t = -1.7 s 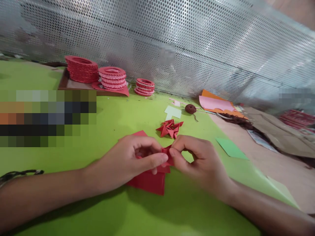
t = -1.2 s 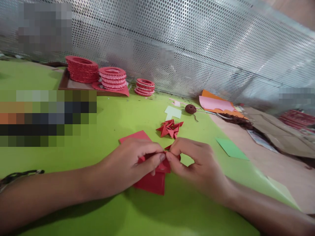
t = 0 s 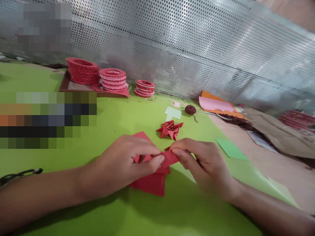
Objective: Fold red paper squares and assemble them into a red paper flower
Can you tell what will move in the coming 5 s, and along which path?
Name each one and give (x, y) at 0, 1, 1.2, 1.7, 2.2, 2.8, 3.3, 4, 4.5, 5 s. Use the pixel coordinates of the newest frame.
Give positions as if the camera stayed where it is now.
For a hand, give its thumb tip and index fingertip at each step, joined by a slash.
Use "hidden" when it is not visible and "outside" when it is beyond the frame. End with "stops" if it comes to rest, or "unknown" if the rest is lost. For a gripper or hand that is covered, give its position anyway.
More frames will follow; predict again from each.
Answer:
folded red paper petal: (167, 158) (167, 154) (167, 156) (168, 157) (159, 145) (159, 149) (159, 142) (166, 149) (164, 151) (163, 152)
left hand: (161, 157)/(152, 169) (169, 162)/(174, 161) (169, 164)/(174, 164) (164, 163)/(167, 160) (160, 152)/(158, 151) (164, 152)/(160, 160) (161, 150)/(159, 156) (163, 158)/(159, 162) (161, 147)/(159, 164) (164, 151)/(158, 167)
right hand: (173, 149)/(169, 159) (161, 166)/(158, 144) (158, 168)/(155, 144) (172, 165)/(166, 153) (178, 156)/(171, 159) (170, 147)/(171, 151) (165, 151)/(164, 153) (171, 146)/(172, 147) (173, 157)/(172, 168) (169, 166)/(173, 179)

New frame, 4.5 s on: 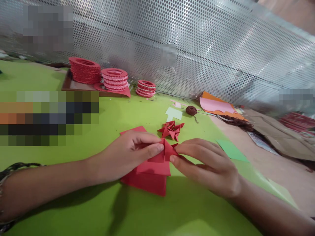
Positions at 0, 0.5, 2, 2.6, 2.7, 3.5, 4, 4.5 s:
folded red paper petal: (165, 151) (165, 152) (162, 150) (161, 145) (161, 145) (161, 145) (159, 146) (161, 142)
left hand: (163, 147)/(161, 164) (165, 151)/(160, 167) (161, 139)/(163, 151) (162, 146)/(160, 159) (162, 146)/(158, 160) (163, 147)/(159, 160) (164, 150)/(158, 164) (162, 145)/(157, 161)
right hand: (175, 157)/(174, 167) (171, 166)/(174, 179) (172, 153)/(169, 155) (175, 144)/(168, 153) (175, 142)/(170, 154) (175, 146)/(174, 149) (168, 149)/(172, 153) (173, 159)/(170, 163)

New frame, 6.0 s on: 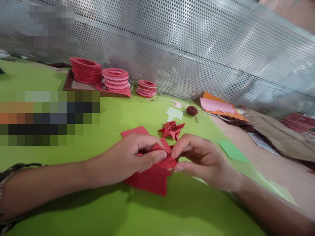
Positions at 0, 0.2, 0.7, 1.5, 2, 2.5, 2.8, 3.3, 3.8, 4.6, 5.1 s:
folded red paper petal: (165, 155) (164, 152) (165, 154) (164, 151) (165, 147) (166, 148) (167, 148) (175, 134) stops
red paper square: (157, 170) (157, 170) (157, 170) (157, 170) (157, 170) (157, 170) (157, 170) (157, 170) (158, 157) (159, 151) (165, 154)
left hand: (165, 153)/(156, 166) (165, 155)/(156, 167) (167, 155)/(154, 167) (166, 157)/(162, 168) (166, 153)/(164, 168) (166, 157)/(164, 170) (164, 155)/(158, 174) (163, 153)/(161, 136) (156, 171)/(159, 137) (162, 143)/(166, 144) (166, 154)/(166, 159)
right hand: (172, 170)/(175, 162) (169, 167)/(172, 164) (178, 169)/(168, 169) (173, 154)/(171, 152) (171, 158)/(169, 165) (171, 158)/(167, 155) (169, 151)/(170, 156) (180, 130)/(179, 125) (167, 144)/(163, 146) (172, 148)/(169, 150) (169, 150)/(175, 147)

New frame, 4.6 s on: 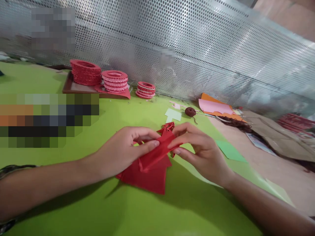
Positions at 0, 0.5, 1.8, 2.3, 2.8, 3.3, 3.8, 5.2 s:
red paper square: (157, 151) (163, 154) (167, 150) (166, 143) (165, 149) (163, 158) (167, 157) (169, 155)
left hand: (160, 143)/(164, 145) (164, 154)/(164, 159) (164, 152)/(160, 161) (164, 147)/(160, 154) (163, 146)/(164, 150) (161, 145)/(162, 160) (163, 156)/(166, 170) (162, 155)/(158, 167)
right hand: (171, 148)/(167, 151) (167, 150)/(173, 147) (164, 151)/(171, 170) (164, 151)/(172, 171) (178, 153)/(168, 153) (170, 160)/(168, 164) (168, 152)/(172, 162) (176, 147)/(175, 157)

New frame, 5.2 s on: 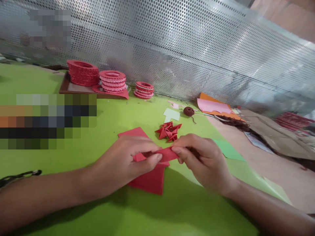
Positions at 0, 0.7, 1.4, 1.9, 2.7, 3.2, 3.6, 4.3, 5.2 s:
red paper square: (165, 155) (167, 159) (163, 153) (160, 152) (156, 149) (159, 149) (158, 148) (160, 141) (165, 159)
left hand: (160, 155)/(155, 167) (168, 170)/(174, 179) (165, 154)/(166, 149) (161, 150)/(160, 154) (158, 141)/(153, 150) (162, 156)/(162, 157) (164, 156)/(163, 157) (162, 149)/(158, 156) (163, 154)/(164, 165)
right hand: (173, 147)/(172, 157) (173, 156)/(167, 165) (172, 165)/(167, 163) (178, 159)/(163, 155) (177, 161)/(159, 161) (169, 149)/(172, 156) (171, 149)/(173, 152) (163, 152)/(166, 155) (167, 167)/(170, 175)

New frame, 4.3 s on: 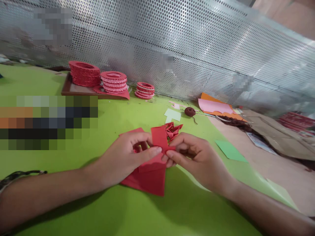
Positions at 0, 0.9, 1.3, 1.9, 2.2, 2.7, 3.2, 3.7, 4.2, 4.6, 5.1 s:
red paper square: (161, 142) (166, 160) (166, 163) (162, 164) (161, 165) (157, 164) (159, 155) (159, 150) (158, 147) (156, 147) (155, 148)
left hand: (163, 150)/(159, 157) (164, 155)/(165, 166) (164, 157)/(161, 168) (162, 156)/(156, 170) (161, 152)/(154, 168) (160, 153)/(154, 167) (160, 159)/(160, 165) (162, 159)/(162, 146) (162, 150)/(158, 163) (161, 151)/(156, 162) (162, 152)/(155, 165)
right hand: (165, 153)/(168, 156) (169, 168)/(172, 176) (166, 174)/(167, 161) (165, 159)/(173, 173) (163, 158)/(171, 173) (161, 158)/(167, 169) (170, 152)/(165, 157) (168, 157)/(162, 148) (169, 148)/(168, 155) (168, 148)/(167, 151) (164, 149)/(168, 153)

